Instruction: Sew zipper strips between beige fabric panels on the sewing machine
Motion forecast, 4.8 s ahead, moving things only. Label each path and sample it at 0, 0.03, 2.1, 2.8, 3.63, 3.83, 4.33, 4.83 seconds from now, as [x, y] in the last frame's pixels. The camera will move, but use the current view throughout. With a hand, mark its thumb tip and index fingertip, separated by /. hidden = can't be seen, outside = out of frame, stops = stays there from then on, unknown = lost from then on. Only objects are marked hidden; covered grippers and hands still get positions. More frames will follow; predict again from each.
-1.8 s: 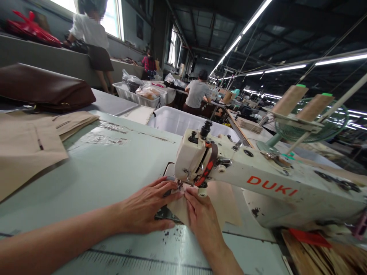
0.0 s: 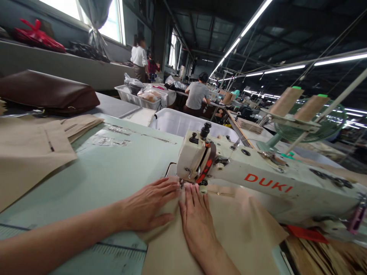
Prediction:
beige fabric panel with sewn zipper: [221, 233] [220, 233] outside outside outside [187, 273] outside outside
purple thread snips: [357, 217] [357, 217] hidden [166, 220] outside outside outside outside
left hand: [172, 218]/[185, 195] [172, 218]/[185, 195] [150, 215]/[157, 218] [154, 214]/[158, 216] [144, 239]/[157, 218] [145, 256]/[157, 224] [173, 271]/[182, 228] outside
right hand: [182, 202]/[185, 186] [182, 202]/[185, 186] [248, 238]/[240, 237] [166, 225]/[171, 226] outside outside [239, 240]/[238, 242] outside

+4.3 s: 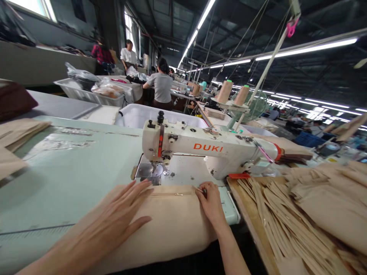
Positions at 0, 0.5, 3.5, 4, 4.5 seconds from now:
beige fabric panel with sewn zipper: [163, 225] [159, 256] hidden hidden hidden
plain beige fabric panel: hidden hidden outside outside [170, 212]
left hand: [149, 216]/[153, 190] [147, 250]/[156, 250] unknown
right hand: [197, 190]/[198, 192] [181, 218]/[172, 220] outside unknown

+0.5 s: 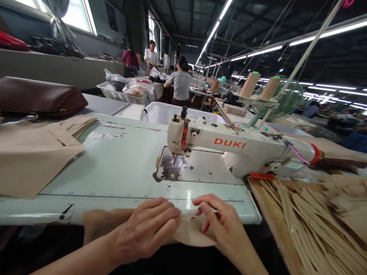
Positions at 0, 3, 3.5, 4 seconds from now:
plain beige fabric panel: hidden outside outside [191, 199]
right hand: [203, 203]/[193, 205] outside unknown

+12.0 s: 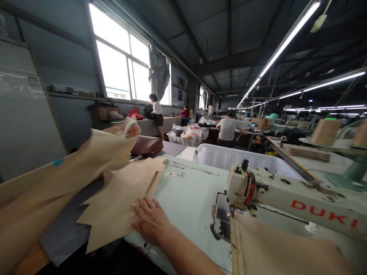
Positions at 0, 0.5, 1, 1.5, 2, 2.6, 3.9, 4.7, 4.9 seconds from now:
plain beige fabric panel: [284, 252] outside outside outside outside outside outside outside outside
beige zipper strip: [236, 248] [236, 248] [243, 254] [244, 257] [245, 260] [245, 261] [244, 249] [237, 257] [236, 255]
beige fabric panel with slot: [123, 202] [184, 241] [184, 244] [205, 263] [204, 266] [205, 263] [201, 234] [201, 258] [201, 258]
right hand: [130, 228]/[133, 207] [256, 245]/[249, 245] [239, 237]/[233, 221] [243, 256]/[233, 236] [242, 264]/[230, 235] [242, 266]/[231, 236] [244, 255]/[233, 234] [239, 240]/[231, 228] [240, 242]/[232, 229]

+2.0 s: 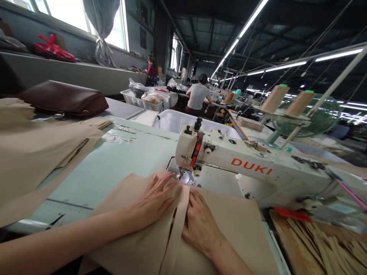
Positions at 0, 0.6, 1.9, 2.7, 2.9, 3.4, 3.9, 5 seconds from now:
plain beige fabric panel: [229, 233] [227, 236] [228, 229] [221, 232] [221, 230] [223, 229] [223, 214] [228, 235]
beige zipper strip: [172, 225] [171, 226] [174, 214] [163, 224] [163, 223] [168, 220] [173, 202] [176, 223]
beige fabric panel with slot: [138, 229] [141, 225] [139, 201] [135, 223] [136, 222] [139, 215] [147, 202] [137, 215]
left hand: [171, 197]/[181, 184] [174, 184]/[176, 185] [170, 208]/[181, 192] [172, 208]/[180, 195] [172, 209]/[179, 196] [171, 208]/[180, 194] [174, 199]/[183, 184] outside/[166, 261]
right hand: [179, 216]/[172, 195] [178, 218]/[174, 196] [182, 209]/[176, 193] [181, 197]/[176, 188] [181, 198]/[176, 189] [184, 196]/[177, 186] [185, 188]/[180, 180] outside

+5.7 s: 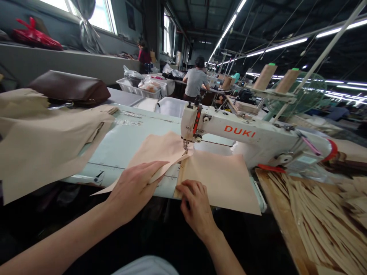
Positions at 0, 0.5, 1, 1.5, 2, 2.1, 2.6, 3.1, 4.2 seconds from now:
plain beige fabric panel: [218, 182] [220, 180] [219, 181] [222, 179] [221, 178] [223, 179] [221, 175] [219, 166] [222, 163]
beige zipper strip: [182, 177] [182, 177] [181, 174] [183, 171] [183, 170] [183, 172] [185, 165] [184, 160] [185, 160]
beige fabric panel with slot: [149, 162] [150, 161] [149, 162] [151, 174] [151, 174] [151, 176] [156, 172] [156, 161] [158, 158]
left hand: [165, 172]/[172, 166] [166, 172]/[174, 170] [165, 179]/[174, 177] [157, 207]/[179, 197] [161, 208]/[181, 197] [166, 219]/[182, 196] [171, 205]/[188, 186] [168, 188]/[184, 169] [176, 191]/[186, 164]
right hand: [185, 197]/[176, 188] [186, 193]/[181, 191] [184, 195]/[176, 191] [187, 202]/[181, 204] [193, 201]/[184, 202] [199, 193]/[189, 191] [192, 177]/[180, 166] [192, 165]/[181, 156] [193, 146]/[192, 145]

